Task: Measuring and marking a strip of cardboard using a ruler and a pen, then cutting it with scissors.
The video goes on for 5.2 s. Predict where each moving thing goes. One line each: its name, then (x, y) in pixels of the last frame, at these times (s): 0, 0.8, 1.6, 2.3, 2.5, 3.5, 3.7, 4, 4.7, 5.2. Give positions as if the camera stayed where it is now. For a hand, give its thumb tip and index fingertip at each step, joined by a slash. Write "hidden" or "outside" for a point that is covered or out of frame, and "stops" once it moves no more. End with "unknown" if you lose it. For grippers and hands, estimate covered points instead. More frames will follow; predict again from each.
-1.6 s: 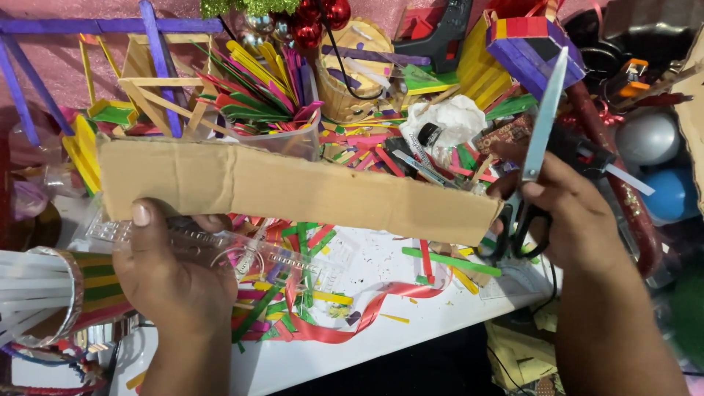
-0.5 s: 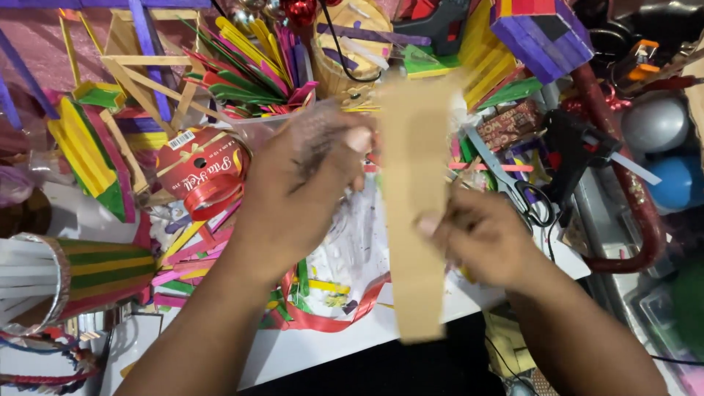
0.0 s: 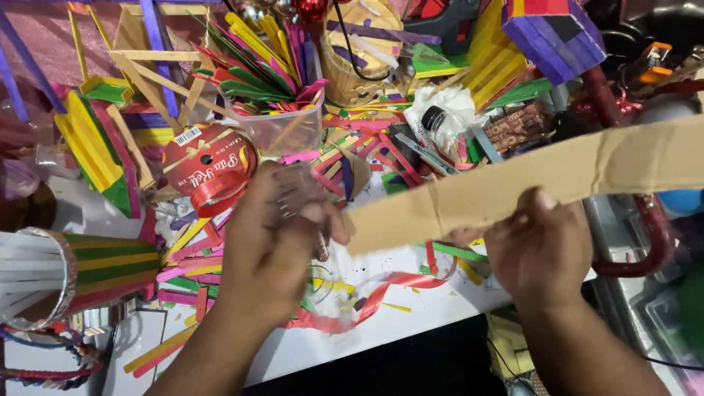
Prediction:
brown cardboard strip: (528, 181) (512, 206) (424, 208) (448, 180) (448, 175) (448, 169) (448, 169) (449, 170) (449, 172) (443, 176)
clear plastic ruler: (319, 259) (356, 295) (356, 310) (369, 296) (365, 295) (356, 278) (355, 278) (355, 278) (359, 287) (356, 284)
left hand: (326, 204)/(328, 202) (354, 261)/(350, 215) (347, 271)/(313, 239) (357, 293)/(327, 230) (349, 287)/(330, 226) (351, 276)/(329, 219) (350, 275)/(329, 219) (350, 274)/(330, 218) (347, 284)/(335, 224) (344, 271)/(340, 235)
right hand: (535, 200)/(533, 214) (504, 227)/(491, 217) (372, 246)/(355, 221) (387, 234)/(367, 215) (390, 232)/(367, 216) (391, 230)/(370, 212) (392, 231)/(371, 212) (393, 231)/(371, 212) (391, 232)/(371, 214) (380, 256)/(358, 237)

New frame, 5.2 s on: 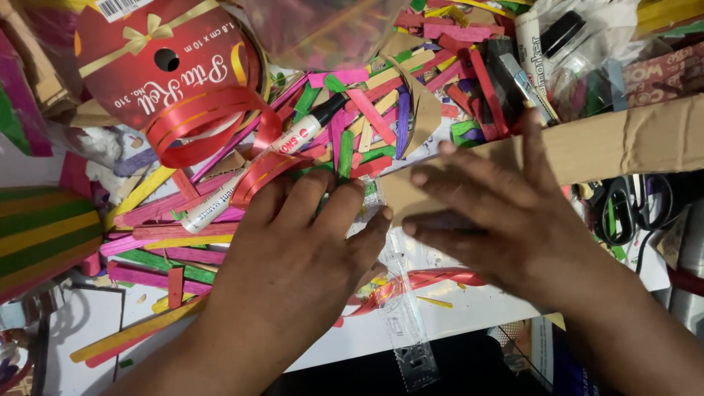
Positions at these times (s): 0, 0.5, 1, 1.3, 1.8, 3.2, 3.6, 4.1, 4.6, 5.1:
brown cardboard strip: (567, 154) (582, 151) (606, 146) (613, 146) (658, 157) (649, 168) (665, 146) outside (681, 164) (529, 243)
clear plastic ruler: (396, 288) (397, 291) (396, 288) (397, 292) (398, 293) outside stops
left hand: (376, 260)/(379, 213) (375, 270)/(378, 212) (376, 273)/(378, 213) (377, 270)/(377, 213) (377, 272)/(389, 193) (560, 275)/(499, 260) (510, 326)/(445, 309) (505, 343)/(496, 311) (516, 339)/(526, 281) (519, 232)/(464, 265)
right hand: (426, 243)/(407, 221) (447, 232)/(436, 205) (464, 214)/(456, 185) (472, 218)/(470, 175) (499, 207)/(492, 164) outside outside outside outside (698, 209)/(582, 231)

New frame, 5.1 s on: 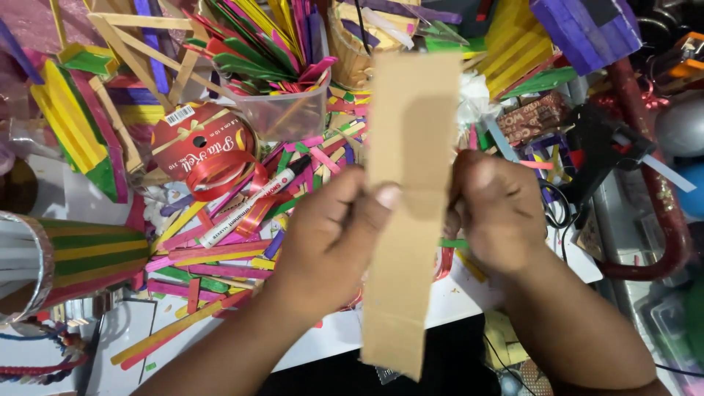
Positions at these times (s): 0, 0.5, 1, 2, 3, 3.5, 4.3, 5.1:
brown cardboard strip: (409, 209) (299, 210) (355, 235) (407, 197) (387, 267) (390, 275) (387, 264) (387, 264)
clear plastic ruler: (385, 372) (394, 349) (457, 207) (447, 291) (428, 213) (395, 202) (379, 194) (390, 187)
left hand: (389, 194)/(370, 224) (263, 187)/(240, 157) (338, 212)/(337, 174) (388, 193)/(405, 144) (363, 248)/(355, 199) (366, 253)/(356, 201) (357, 223)/(350, 206) (346, 205)/(344, 218)
right hand: (473, 168)/(450, 203) (361, 305)/(349, 255) (482, 245)/(464, 191) (440, 301)/(424, 281) (434, 234)/(427, 204) (408, 223)/(394, 197) (410, 223)/(392, 202) (411, 221)/(406, 202)

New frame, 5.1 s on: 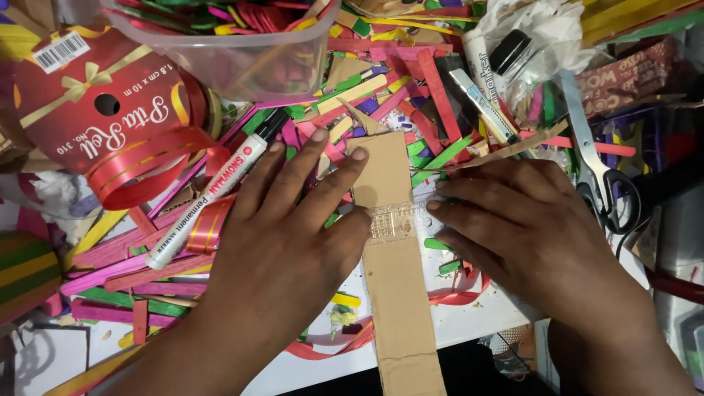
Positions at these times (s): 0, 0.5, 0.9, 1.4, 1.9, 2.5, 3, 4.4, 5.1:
clear plastic ruler: (427, 218) (422, 218) (419, 218) (419, 220) (420, 219) (423, 219) (474, 215) (462, 235) (473, 226)
left hand: (349, 208)/(344, 226) (362, 223)/(354, 207) (361, 231)/(356, 203) (361, 230)/(355, 202) (361, 228)/(355, 205) (362, 221)/(378, 216) (371, 233)/(385, 218) (378, 253)/(386, 236) (369, 248)/(383, 226)
right hand: (438, 234)/(433, 207) (437, 233)/(423, 206) (437, 233)/(422, 208) (438, 233)/(423, 209) (437, 231)/(423, 208) (437, 230)/(423, 208) (545, 178)/(543, 156) (162, 68)/(177, 30) unknown

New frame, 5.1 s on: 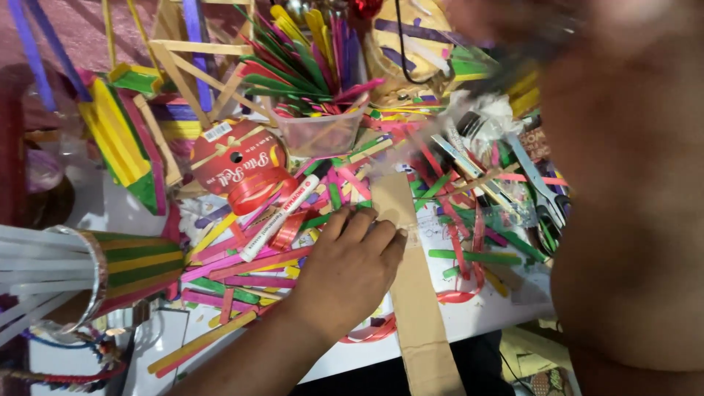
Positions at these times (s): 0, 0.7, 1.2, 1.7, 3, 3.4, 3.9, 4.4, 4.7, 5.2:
clear plastic ruler: (462, 225) (461, 227) (455, 225) (453, 224) hidden (452, 227) (416, 236) (426, 212) stops
clear pen with black grip: (484, 93) (507, 175) (504, 209) hidden (452, 244) (562, 179) (460, 253) (481, 237) stops
left hand: (391, 247)/(400, 232) (393, 247)/(400, 229) (393, 244)/(400, 228) (398, 243)/(399, 231) (422, 241)/(408, 230) (388, 239)/(402, 221) (402, 258)/(382, 172) (395, 231)/(395, 188) (387, 220)/(392, 194) (391, 224)/(393, 195)
right hand: (668, 52)/outside (518, 161)/(498, 157) (492, 183)/(485, 190) (499, 201)/(493, 219) (440, 262)/(413, 193) (553, 154)/(513, 141) (431, 250)/(429, 223) (457, 225)/(433, 209) (456, 219)/(435, 211) (447, 220)/(435, 206)

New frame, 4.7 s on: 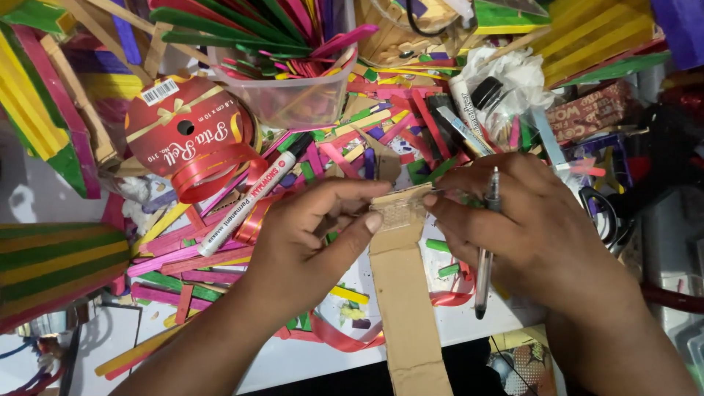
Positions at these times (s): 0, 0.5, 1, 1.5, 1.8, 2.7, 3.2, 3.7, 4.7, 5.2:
clear plastic ruler: (418, 205) (424, 203) (421, 203) (440, 202) (447, 208) (449, 207) (451, 205) (448, 205) stops
clear pen with black grip: (486, 244) (491, 242) (490, 242) (503, 233) (500, 238) (508, 233) stops
right hand: (460, 217)/(435, 209) (448, 219)/(435, 203) (446, 219)/(434, 200) (438, 220)/(445, 181) (439, 221)/(439, 178) (443, 222)/(449, 185) stops

